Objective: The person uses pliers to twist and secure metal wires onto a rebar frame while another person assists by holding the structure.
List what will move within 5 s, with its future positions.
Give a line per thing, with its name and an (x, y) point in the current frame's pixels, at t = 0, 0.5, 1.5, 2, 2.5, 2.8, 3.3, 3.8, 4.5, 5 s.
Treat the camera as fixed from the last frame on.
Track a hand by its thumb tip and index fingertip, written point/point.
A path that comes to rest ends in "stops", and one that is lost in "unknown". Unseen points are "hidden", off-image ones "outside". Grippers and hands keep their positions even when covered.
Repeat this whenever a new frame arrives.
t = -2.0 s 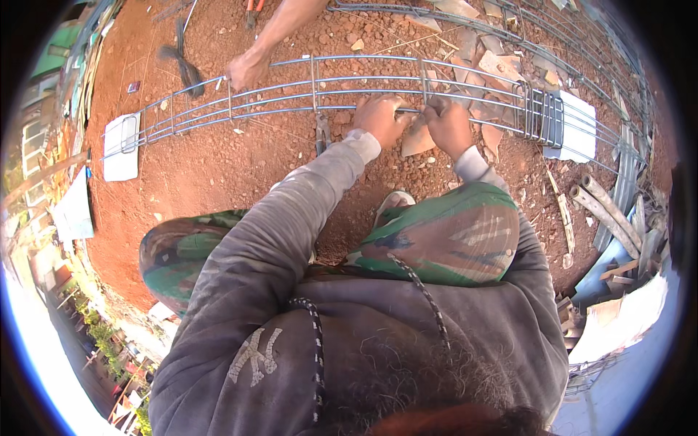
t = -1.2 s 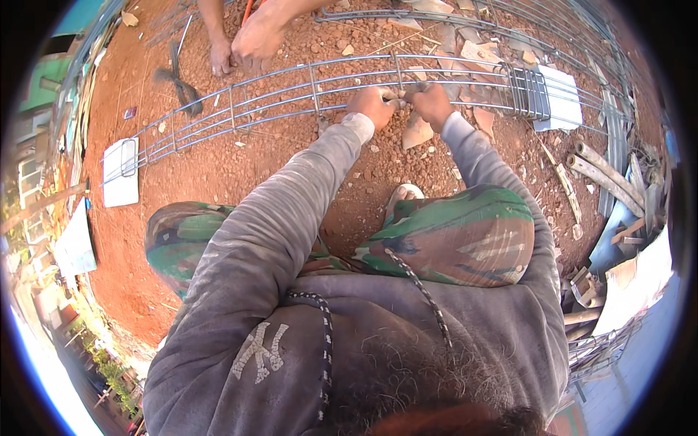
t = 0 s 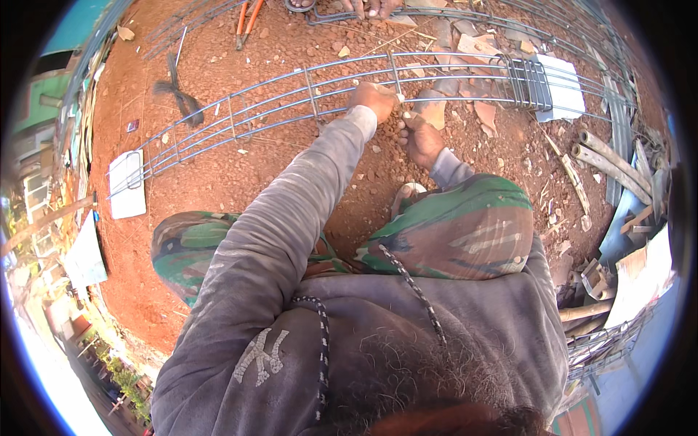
dark metal pliers: (323, 128) (323, 128) (323, 128) (323, 128) (323, 128) (323, 128) (323, 128) (323, 128) (336, 131) (434, 80)
left hand: (399, 98)/(390, 99) (402, 97)/(394, 96) (404, 107)/(396, 105) (404, 107)/(398, 106) (402, 107)/(400, 103) (402, 113)/(404, 105) (404, 110)/(403, 106) (399, 119)/(402, 108) (343, 142)/(327, 133) (441, 80)/(434, 74)
right hand: (404, 116)/(405, 116) (405, 113)/(404, 114) (413, 92)/(410, 89) (421, 101)/(422, 92) (413, 126)/(420, 117) (414, 129)/(413, 125) (418, 94)/(421, 91) (431, 98)/(412, 117) (446, 107)/(441, 110) (437, 129)/(428, 107)

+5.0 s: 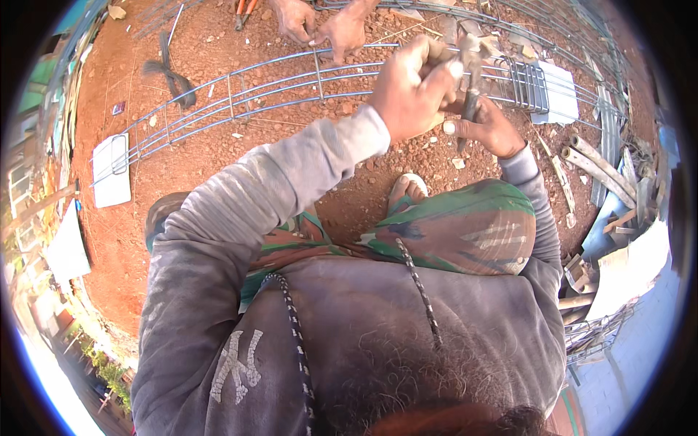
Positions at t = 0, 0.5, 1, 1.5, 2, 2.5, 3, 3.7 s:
dark metal pliers: (470, 87) (460, 70) (440, 98) (439, 100) (434, 105) (431, 114) (439, 110) (443, 102)
left hand: (461, 82)/(453, 75) (392, 108)/(404, 118) (408, 88)/(417, 90) (412, 92)/(417, 91) (413, 92)/(420, 91) stops
right hand: (448, 127)/(437, 103) (473, 98)/(478, 86) (469, 124)/(461, 101) (473, 123)/(462, 101) (451, 127)/(468, 130) (445, 134)/(444, 146) (458, 132)/(472, 134) (459, 123)/(482, 120)

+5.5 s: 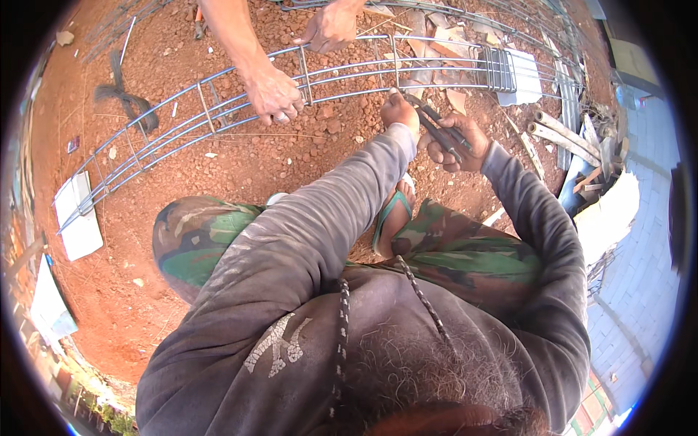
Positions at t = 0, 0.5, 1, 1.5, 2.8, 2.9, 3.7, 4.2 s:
dark metal pliers: (434, 123) (444, 130) (437, 142) (444, 155) (417, 121) (417, 116) (428, 105) (424, 107)
left hand: (392, 90)/(407, 97) (424, 89)/(428, 94) (419, 89)/(422, 94) (434, 101)/(413, 107) (392, 99)/(395, 106) (391, 102)/(393, 108) (370, 99)/(367, 99) (382, 88)/(380, 90)
right hand: (442, 120)/(425, 144) (441, 137)/(438, 147) (444, 116)/(435, 132) (458, 157)/(459, 146) (426, 124)/(417, 126) (432, 123)/(425, 116) (404, 118)/(401, 124) (418, 106)/(417, 118)

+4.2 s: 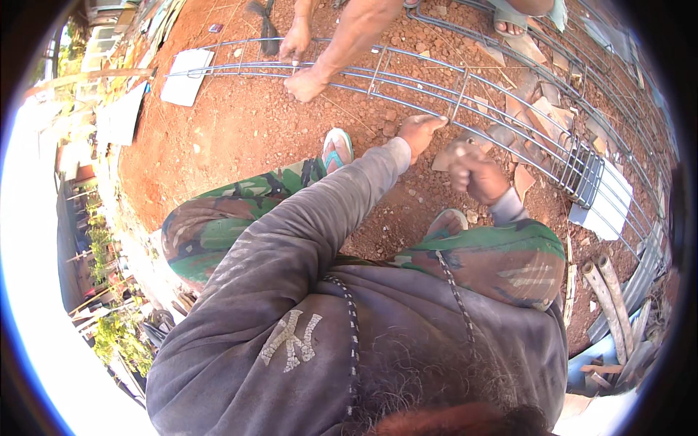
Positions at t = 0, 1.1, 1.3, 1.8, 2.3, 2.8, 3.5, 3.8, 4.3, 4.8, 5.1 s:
dark metal pliers: (467, 153) (475, 168) (477, 163) (476, 161) (475, 164) (469, 161) (481, 173) (477, 171) (481, 179) (486, 186) (486, 186)
left hand: (444, 117)/(446, 121) (427, 104)/(438, 109) (429, 105)/(441, 113) (431, 103)/(443, 113) (430, 107)/(445, 118) (430, 105)/(440, 121) (473, 137)/(476, 141) (475, 127)/(480, 130) (455, 114)/(453, 118) (459, 119)/(464, 119) (459, 116)/(463, 120)
right hand: (460, 149)/(453, 159) (492, 123)/(482, 129) (464, 165)/(462, 175) (465, 163)/(462, 173) (481, 156)/(473, 167) (462, 156)/(460, 172) (481, 174)/(483, 169) (478, 164)/(471, 159) (457, 157)/(455, 162) (473, 133)/(467, 141) (491, 154)/(484, 160)

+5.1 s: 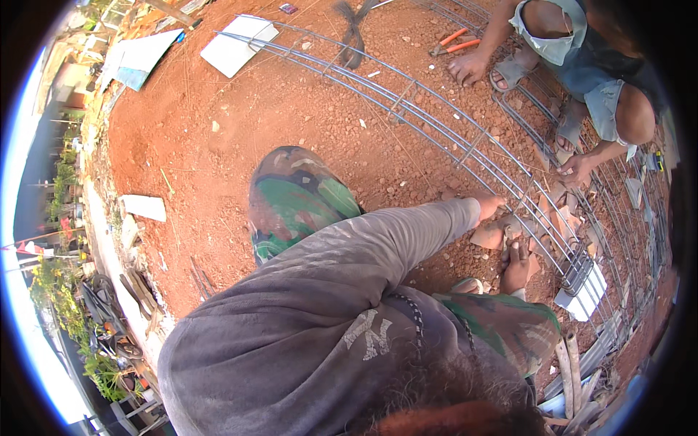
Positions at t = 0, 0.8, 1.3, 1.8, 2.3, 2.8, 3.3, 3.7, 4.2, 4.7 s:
thin tie wire: hidden (578, 268) (587, 266) (579, 234) (579, 230) (593, 256) (587, 256) (569, 254) (543, 246) (538, 243)
rectangular steel stirrup: hidden hidden hidden (579, 263) (579, 263) (579, 263) (579, 263) (579, 263) (574, 260) (560, 239)
left hand: (506, 203)/(504, 206) (585, 261)/(585, 257) (598, 261)/(595, 263) (582, 210)/(578, 214) (576, 219)/(574, 224) (587, 256)/(585, 262) (585, 259)/(580, 263) (581, 240)/(579, 250) (534, 246)/(539, 233) (534, 240)/(533, 234)
right hand: (523, 245)/(516, 247) (582, 268)/(573, 277) (590, 273)/(580, 288) (569, 277)/(558, 281) (541, 294)/(541, 290) (597, 269)/(602, 258) (592, 262)/(594, 255) (567, 263)/(558, 261) (564, 268)/(564, 271) (548, 247)/(547, 250)

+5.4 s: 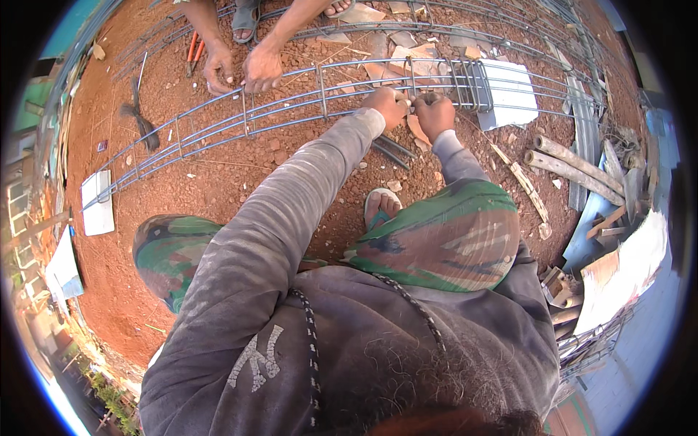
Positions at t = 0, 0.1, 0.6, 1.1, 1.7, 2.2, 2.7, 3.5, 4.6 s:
thin tie wire: (411, 104) (415, 100) (415, 122) (413, 112) (413, 110) (415, 112) (417, 99) (420, 107) (419, 113)
right hand: (417, 97)/(422, 101) (418, 96)/(421, 98) (417, 151)/(413, 152) (413, 119)/(408, 117) (414, 116)/(409, 114) (417, 121)/(412, 121) (429, 102)/(427, 97) (427, 112)/(424, 103) (427, 127)/(429, 121)

